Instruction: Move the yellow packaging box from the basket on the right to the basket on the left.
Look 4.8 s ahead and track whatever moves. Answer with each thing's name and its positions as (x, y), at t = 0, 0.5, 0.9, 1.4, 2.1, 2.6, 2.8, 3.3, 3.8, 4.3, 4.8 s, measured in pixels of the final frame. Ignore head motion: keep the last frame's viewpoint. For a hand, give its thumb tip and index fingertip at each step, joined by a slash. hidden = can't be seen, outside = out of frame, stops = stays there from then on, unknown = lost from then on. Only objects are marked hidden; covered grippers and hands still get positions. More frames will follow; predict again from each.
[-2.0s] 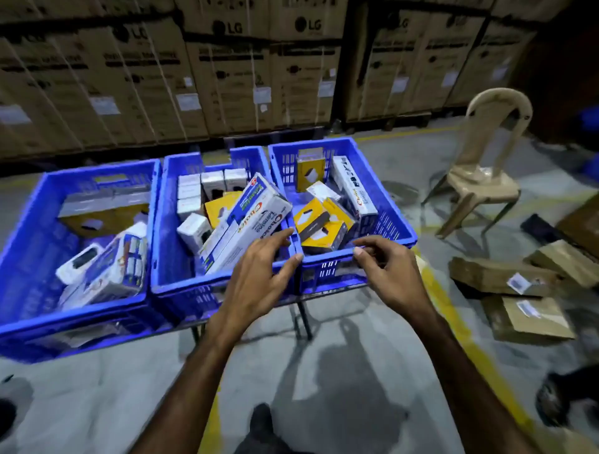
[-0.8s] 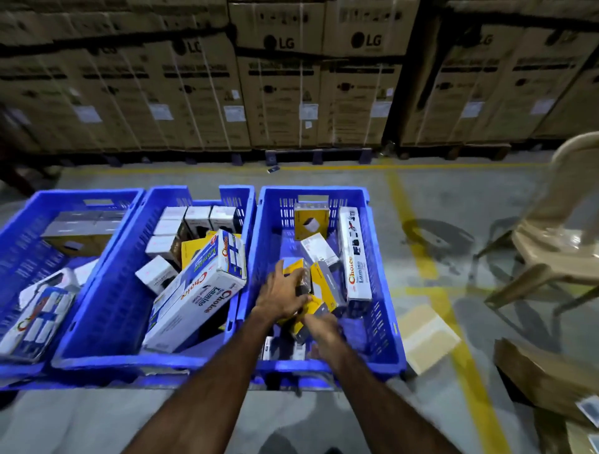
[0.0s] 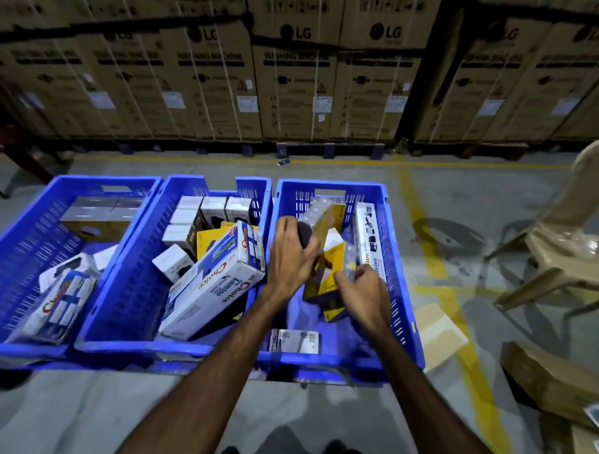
yellow charger box: (320, 223) (173, 198) (73, 235) (11, 216) (68, 231) (75, 240) stops
yellow charger box: (329, 278) (247, 213) (141, 237) (88, 213) (116, 229) (111, 235) stops
small white charger box: (67, 270) (67, 270) (67, 270) (67, 270) (67, 270) (67, 270) (68, 273) (81, 275) (51, 243) (109, 207) (178, 208)
small white charger box: (105, 256) (105, 256) (105, 256) (105, 256) (105, 256) (105, 256) (95, 261) (109, 266) (71, 232) (117, 197) (179, 218)
left hand: (315, 233)/(302, 228) (147, 193)/(145, 204) (43, 231)/(33, 241) outside (51, 232)/(41, 237) (50, 269)/(48, 257) (55, 278)/(63, 250) (70, 289)/(70, 263) (30, 255)/(35, 241) (79, 215)/(85, 202) (159, 218)/(152, 198)
right hand: (338, 274)/(349, 282) (263, 224)/(272, 230) (139, 232)/(162, 242) (76, 197)/(95, 193) (106, 204)/(109, 196) (84, 246)/(87, 240) (89, 250)/(89, 237) (123, 259)/(96, 236) (66, 211)/(84, 215) (127, 173)/(128, 191) (172, 195)/(198, 202)

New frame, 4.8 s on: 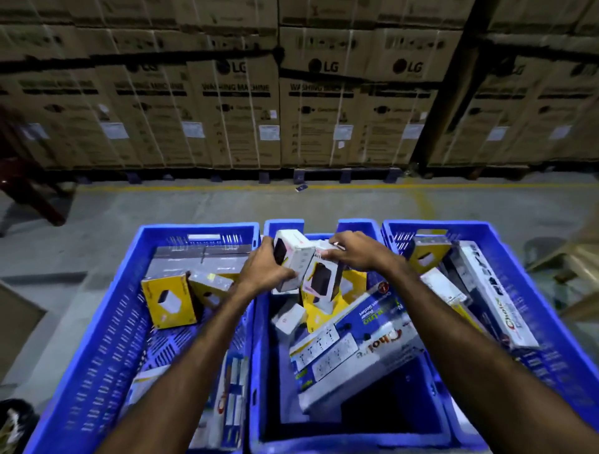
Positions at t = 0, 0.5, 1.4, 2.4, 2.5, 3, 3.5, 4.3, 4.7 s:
yellow charger box: (471, 317) (471, 317) (471, 317) (471, 317) (471, 317) (471, 317) (471, 317) (455, 339) (460, 334)
small white charger box: (293, 258) (317, 257) (363, 290) stops
small white charger box: (323, 275) (325, 292) stops
long white Choice extension socket box: (356, 346) (356, 346) (356, 346) (374, 317) (390, 303) (502, 292) (439, 306) (428, 301) (428, 301)
left hand: (294, 275)/(277, 252) (327, 255)/(306, 257) (327, 346)/(323, 327) (352, 374)/(351, 360) (369, 368)/(369, 357) (456, 375)/(453, 366) (463, 379)/(458, 371) (483, 370)/(480, 364) (477, 314)/(475, 314)
right hand: (318, 252)/(338, 256) (350, 251)/(346, 253) (364, 289)/(361, 291) (369, 325)/(391, 326) (392, 309)/(412, 307) (527, 291)/(530, 286) (443, 306)/(457, 298) (484, 345)/(491, 333) (486, 335)/(496, 347)

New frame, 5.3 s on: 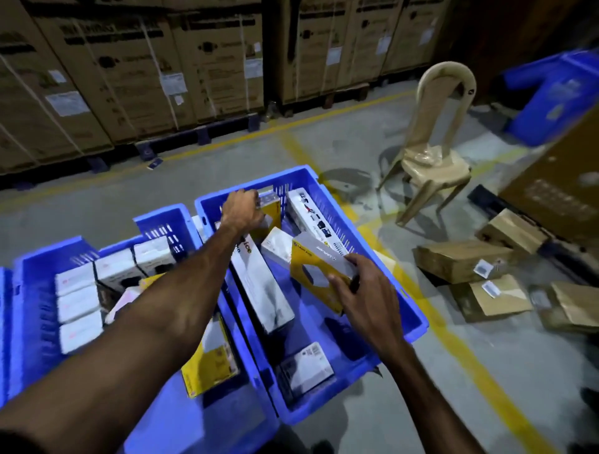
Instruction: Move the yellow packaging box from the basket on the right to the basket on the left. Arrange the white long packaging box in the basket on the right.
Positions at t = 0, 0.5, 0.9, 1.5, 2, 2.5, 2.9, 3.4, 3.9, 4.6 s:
yellow charger box: (320, 272) (325, 247) (267, 265) outside outside outside stops
yellow charger box: (267, 212) (270, 204) (179, 300) outside outside outside stops
left hand: (264, 217)/(255, 207) (255, 205)/(251, 217) (161, 347)/(159, 348) outside outside outside outside outside outside outside
right hand: (332, 273)/(346, 257) (353, 261)/(357, 258) (297, 292)/(298, 293) outside outside outside outside outside outside outside

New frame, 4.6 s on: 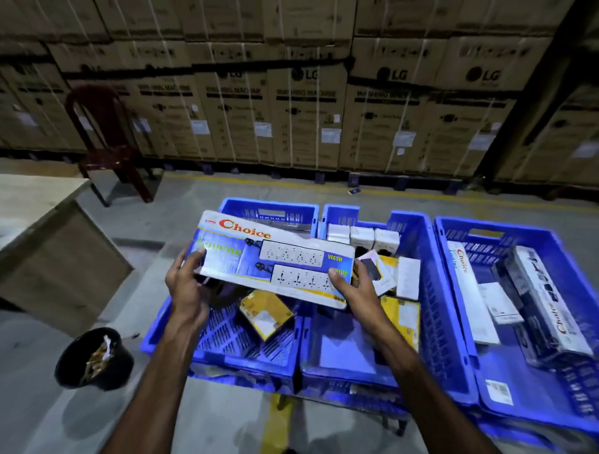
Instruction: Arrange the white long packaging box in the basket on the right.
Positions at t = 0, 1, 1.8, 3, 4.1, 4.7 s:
long white Choice extension socket box: (273, 258) (558, 316) (505, 295) stops
small white charger box: (506, 393) (506, 393) (506, 393) (507, 380) (413, 313) (349, 334)
left hand: (205, 251)/(204, 247) (523, 325)/(524, 325) (530, 373)/(529, 371) (487, 308)/(494, 305) (414, 334)/(394, 300) (344, 349)/(332, 313)
right hand: (329, 270)/(338, 257) outside (546, 364)/(544, 363) (518, 400)/(504, 372) (418, 284)/(412, 310) (425, 293)/(424, 301)

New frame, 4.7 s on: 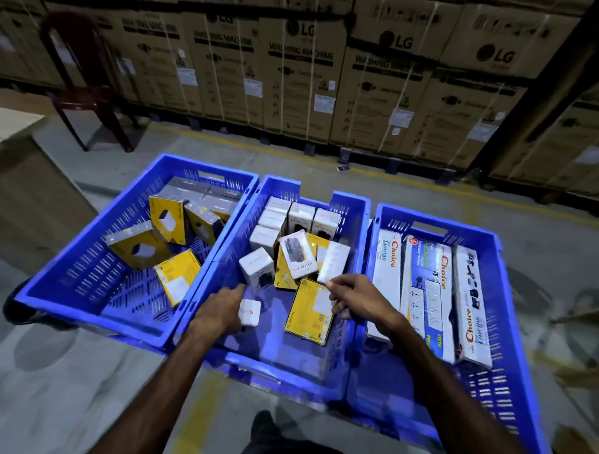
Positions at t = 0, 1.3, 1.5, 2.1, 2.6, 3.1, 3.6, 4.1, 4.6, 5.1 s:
small white charger box: (248, 313) (233, 313) stops
yellow charger box: (312, 311) (297, 297) (296, 291) (307, 297) (323, 272) (247, 233) (141, 274) (164, 302) stops
yellow charger box: (285, 271) hidden hidden (308, 271) (303, 248) (187, 250) (116, 270) (114, 279) stops
left hand: (241, 326)/(241, 289) (289, 289)/(290, 295) (275, 264)/(267, 287) (302, 259)/(304, 251) (296, 250)/(294, 236) (158, 246)/(148, 249) (83, 243)/(75, 241) (198, 240)/(197, 233) (305, 264)/(308, 255) (321, 253)/(304, 262)
right hand: (327, 282)/(327, 290) (294, 329)/(303, 279) (302, 305)/(303, 282) (318, 305)/(316, 282) (331, 271)/(337, 262) (255, 226)/(261, 231) (140, 234)/(148, 228) (281, 238)/(276, 236) (340, 257)/(340, 253) (342, 266)/(346, 272)

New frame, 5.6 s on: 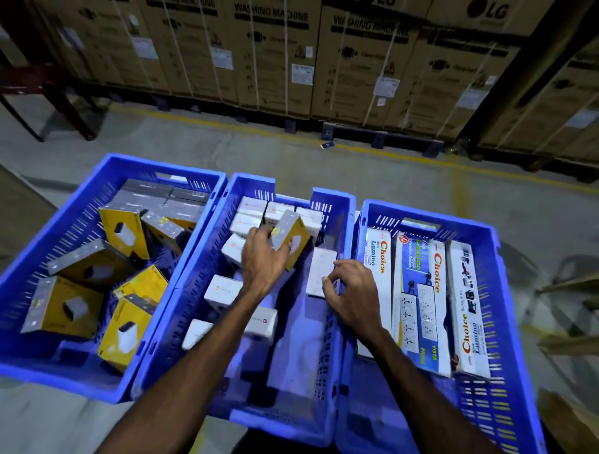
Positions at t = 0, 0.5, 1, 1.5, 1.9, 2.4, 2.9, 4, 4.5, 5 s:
long white Choice extension socket box: (421, 302) (421, 302) (421, 302) (421, 302) (421, 302) (426, 301) (411, 282) (369, 274) (440, 295) (440, 319)
yellow charger box: (290, 238) (167, 244) (117, 255) (122, 256) stops
small white charger box: hidden hidden hidden hidden hidden hidden (453, 332) (413, 294) (512, 290) (491, 301)
left hand: (291, 243)/(277, 241) (141, 251)/(140, 259) (98, 271)/(89, 270) (261, 314)/(261, 297) (375, 359)/(375, 346) (394, 350)/(392, 339) (444, 309)/(385, 275) (367, 310)/(343, 260) (456, 322)/(439, 275) (455, 351)/(435, 316)
right hand: (328, 282)/(333, 287) (324, 278)/(328, 284) (270, 288)/(270, 281) (322, 313)/(316, 312) (407, 360)/(407, 364) (423, 337)/(409, 350) (399, 355)/(436, 349) (406, 305)/(424, 290) (533, 308)/(531, 306) (509, 321)/(513, 321)

